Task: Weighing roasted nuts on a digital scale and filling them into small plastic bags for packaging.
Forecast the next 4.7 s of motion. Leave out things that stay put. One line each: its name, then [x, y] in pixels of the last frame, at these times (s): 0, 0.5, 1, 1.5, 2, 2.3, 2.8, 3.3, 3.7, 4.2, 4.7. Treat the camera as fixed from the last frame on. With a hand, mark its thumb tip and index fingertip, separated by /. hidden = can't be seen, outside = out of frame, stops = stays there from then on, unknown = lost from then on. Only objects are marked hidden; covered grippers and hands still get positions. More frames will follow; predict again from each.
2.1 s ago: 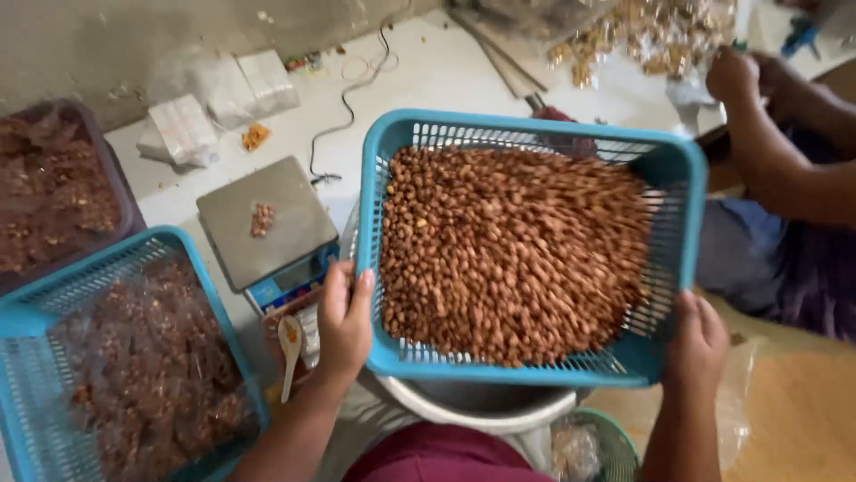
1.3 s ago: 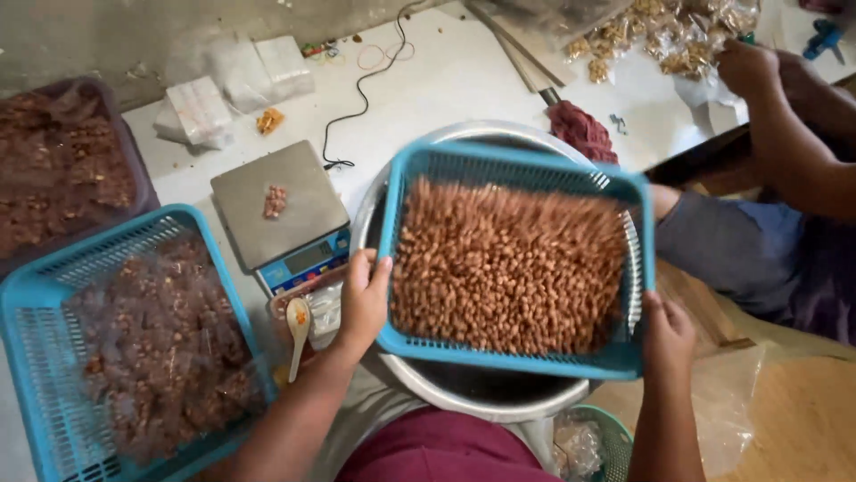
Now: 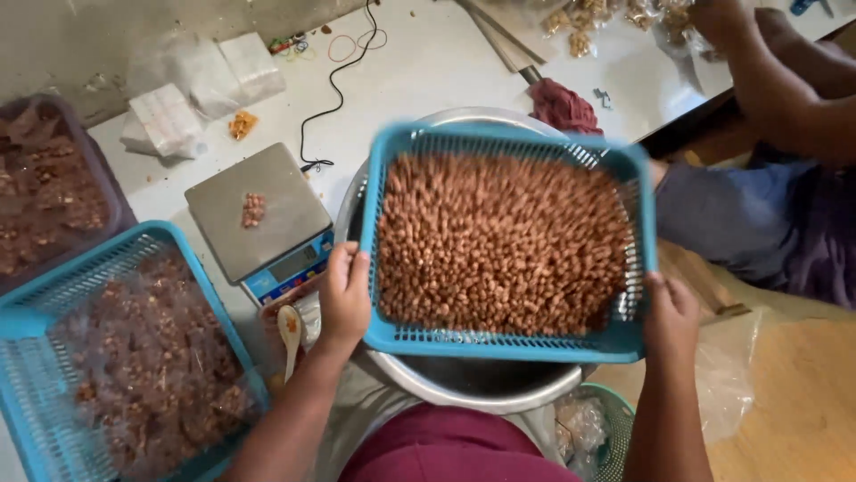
blue plastic basket of loose nuts: [506, 244] [504, 255] [503, 247] [499, 255] [507, 240] [532, 222] [499, 255] [498, 249] [492, 254] stops
cream plastic soup spoon: [289, 337] [289, 337] [289, 337] [289, 337] [289, 337] [289, 337] [289, 337] [285, 325] [281, 323] [448, 310] [561, 226]
left hand: [362, 254]/[366, 262] [364, 262]/[368, 271] [369, 248]/[370, 250] [368, 261]/[372, 265] [376, 242]/[378, 247] [371, 264]/[377, 264] [392, 277]/[373, 260] [318, 340]/[288, 332] [277, 340]/[277, 334] [474, 341]/[460, 321] [339, 342]/[337, 306]
right hand: [654, 274]/[646, 293] [652, 280]/[648, 303] [648, 276]/[644, 287] [637, 278]/[635, 288] [653, 262]/[644, 274] [677, 278]/[668, 269] [618, 282]/[615, 304] [615, 273]/[618, 273] [541, 272]/[541, 271] [452, 329]/[457, 310] [565, 232]/[561, 235]

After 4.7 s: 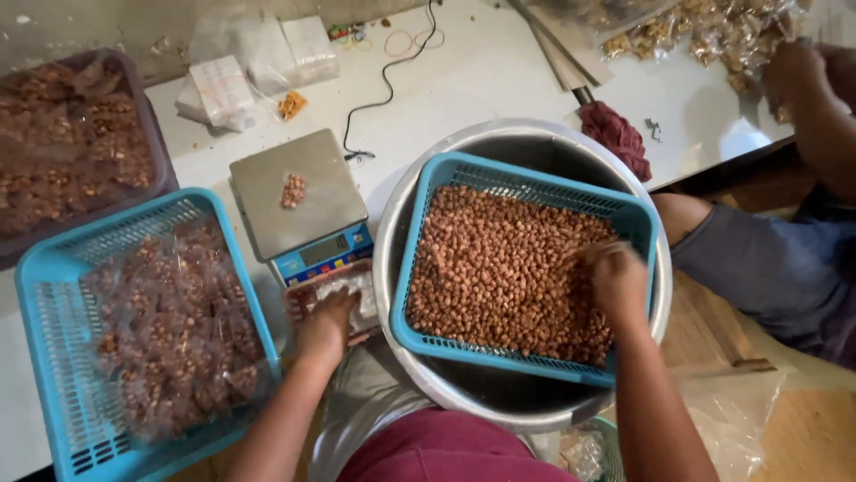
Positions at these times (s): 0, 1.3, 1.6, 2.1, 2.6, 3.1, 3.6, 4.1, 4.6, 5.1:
cream plastic soup spoon: [599, 250] [520, 253] [523, 249] [580, 261] [545, 258] [549, 257] [577, 241] [567, 250] [576, 254] [577, 263]
small clear bag of nuts: [293, 190] [293, 190] [293, 190] [342, 210] [408, 237] [486, 306] [489, 293] [480, 298] [378, 208] [278, 171]
small clear bag of nuts: hidden [476, 290] [474, 321] [298, 192] [299, 204] [299, 204] [299, 204] [299, 204] [299, 204] [315, 216]
left hand: [353, 332]/[356, 296] [494, 306]/[487, 282] [492, 320]/[496, 304] [334, 224]/[321, 189] [373, 222]/[382, 213] [495, 329]/[498, 276] [498, 319]/[498, 262] [495, 318]/[500, 279] [348, 193]/[391, 199] [326, 205]/[319, 204]
right hand: [601, 256]/[595, 259] [548, 249]/[535, 256] [555, 232]/[547, 234] [609, 259]/[601, 251] [556, 247]/[543, 258] [584, 249]/[562, 246] [601, 246]/[586, 238] [602, 243]/[583, 240] [610, 241]/[598, 239] [616, 250]/[597, 249]

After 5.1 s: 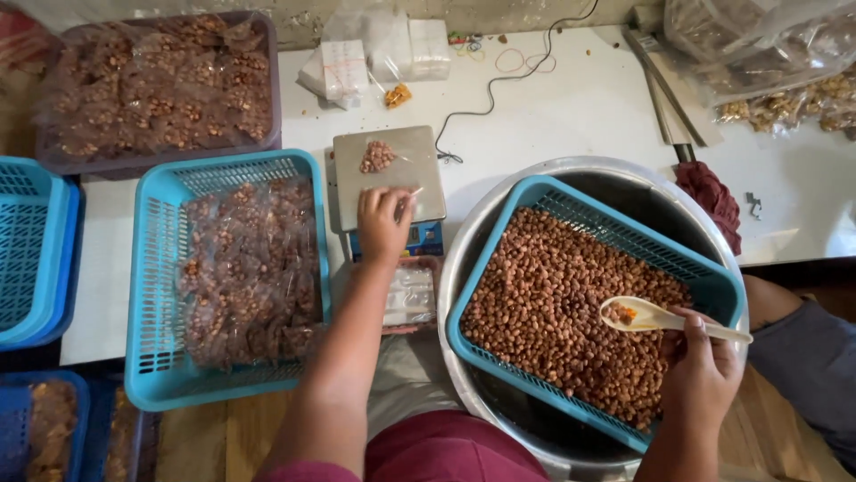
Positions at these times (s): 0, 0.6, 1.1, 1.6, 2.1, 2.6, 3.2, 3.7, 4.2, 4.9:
cream plastic soup spoon: [658, 319] [660, 328] [662, 333] [646, 323] [636, 314] [618, 310] [643, 314] [650, 323] [617, 302] [654, 316]
small clear bag of nuts: [379, 157] [379, 157] [379, 157] [428, 167] [537, 334] [525, 340] [508, 303] [390, 170] [384, 192] [384, 192]
small clear bag of nuts: [400, 205] [525, 325] [455, 255] [379, 180] [379, 180] [379, 180] [379, 180] [315, 240] [236, 315] hidden
left hand: [412, 198]/[406, 195] [525, 301]/[526, 284] [443, 225]/[454, 217] [426, 161]/[402, 127] [541, 362]/[564, 322] [533, 359]/[551, 326] [512, 311]/[526, 304] [406, 178]/[378, 150] [237, 316]/[244, 306] [414, 310]/[410, 285]
right hand: [697, 317]/[676, 310] [698, 327]/[682, 322] [698, 333]/[681, 328] [671, 327]/[664, 320] [665, 313]/[650, 308] [648, 309]/[630, 304] [681, 314]/[668, 307] [684, 319]/[677, 316] [659, 297]/[645, 294] [663, 324]/[660, 313]

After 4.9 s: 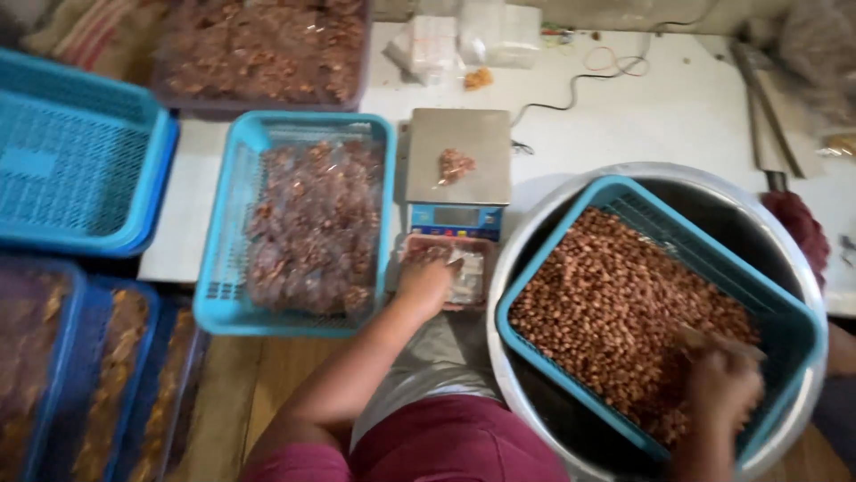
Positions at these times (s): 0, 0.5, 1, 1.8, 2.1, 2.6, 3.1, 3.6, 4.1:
cream plastic soup spoon: [709, 344] [686, 321] [646, 303] [683, 335] [688, 332] [696, 331] [700, 322] [717, 343] [696, 337]
small clear bag of nuts: [455, 165] [455, 165] [455, 165] [472, 181] [479, 188] [594, 336] [594, 325] [528, 240] [462, 157]
small clear bag of nuts: hidden [460, 250] [585, 315] [476, 145] [462, 137] [462, 137] [462, 137] [462, 137] [550, 227]
left hand: [460, 289]/[460, 263] [463, 246]/[476, 250] [601, 343]/[592, 317] [493, 159]/[477, 129] [473, 182]/[473, 176] [591, 363]/[617, 315] [595, 357]/[613, 306] [477, 181]/[482, 178] [542, 202]/[546, 200]
right hand: [718, 354]/[715, 342] [709, 319]/[693, 319] [680, 320]/[658, 315] [723, 339]/[706, 341] [726, 337]/[708, 325] [739, 333]/[718, 322] [748, 325]/[723, 317] [761, 347]/[740, 338] [736, 349]/[721, 335]

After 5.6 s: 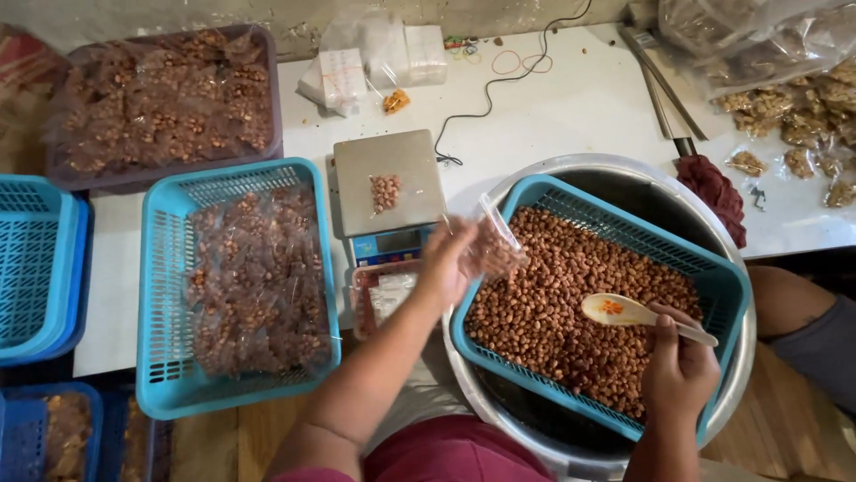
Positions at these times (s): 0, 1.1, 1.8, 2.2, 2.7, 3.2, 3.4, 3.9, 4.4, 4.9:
cream plastic soup spoon: [635, 315] [646, 324] [653, 327] [654, 327] [660, 332] [654, 326] [655, 326] [651, 320] [658, 319] [638, 315]
small clear bag of nuts: [495, 249] [512, 291] hidden hidden hidden [363, 168] [364, 168] [364, 168] [405, 191] [458, 221]
small clear bag of nuts: [385, 191] [385, 191] [385, 191] [385, 191] [385, 191] [399, 205] [403, 210] [350, 233] [402, 169] [375, 187]
left hand: [474, 228]/[470, 233] [523, 262]/[533, 280] [425, 202]/[408, 170] [430, 198]/[404, 159] [412, 172]/[415, 176] [428, 210]/[415, 178] [419, 199]/[417, 191] [346, 217]/[355, 213] [413, 173]/[402, 140] [424, 197]/[428, 195]
right hand: [668, 316]/[655, 309] [680, 324]/[664, 318] [685, 329]/[671, 321] [685, 329]/[673, 321] [695, 334]/[682, 325] [689, 328]/[673, 320] [691, 328]/[673, 320] [685, 319]/[670, 314] [687, 326]/[679, 315] [671, 314]/[660, 313]

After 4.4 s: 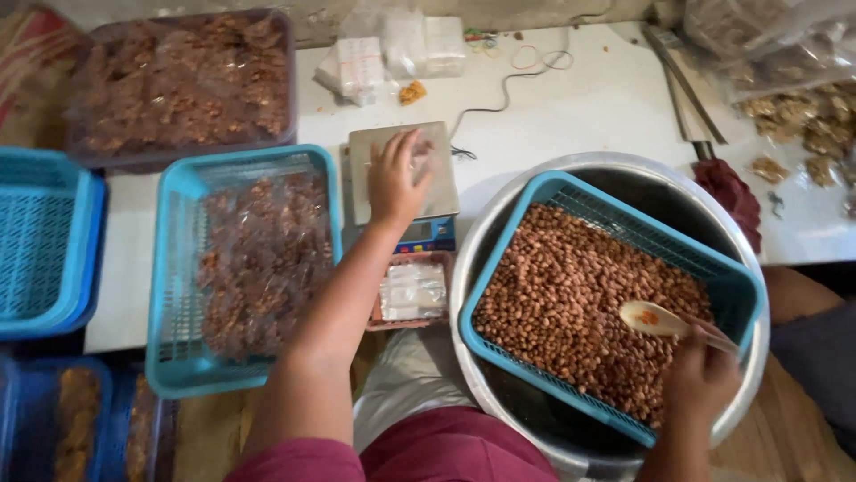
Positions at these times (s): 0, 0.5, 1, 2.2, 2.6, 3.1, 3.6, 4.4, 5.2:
cream plastic soup spoon: [669, 323] [649, 318] [652, 317] [681, 311] [648, 301] [620, 298] [620, 291] [588, 303] [687, 311]
small clear bag of nuts: [420, 182] [472, 214] [378, 175] [385, 193] [385, 193] [385, 193] [385, 193] [385, 193] hidden
small clear bag of nuts: [417, 161] [391, 177] hidden hidden hidden hidden hidden hidden hidden
small clear bag of nuts: hidden hidden hidden hidden hidden [501, 313] [543, 315] [552, 327] [392, 157]
left hand: [428, 165]/[419, 131] [439, 189]/[443, 186] [412, 199]/[411, 192] [383, 305]/[379, 273] [415, 307]/[417, 298] [496, 296]/[510, 296] [553, 308]/[560, 310] [562, 353]/[559, 319] [430, 188]/[402, 163]
right hand: [698, 331]/[691, 321] [683, 318]/[671, 317] [684, 321]/[671, 315] [712, 324]/[719, 313] [655, 297]/[642, 304] [653, 294]/[639, 292] [654, 281]/[639, 281] [619, 313]/[603, 307] [728, 323]/[714, 310]

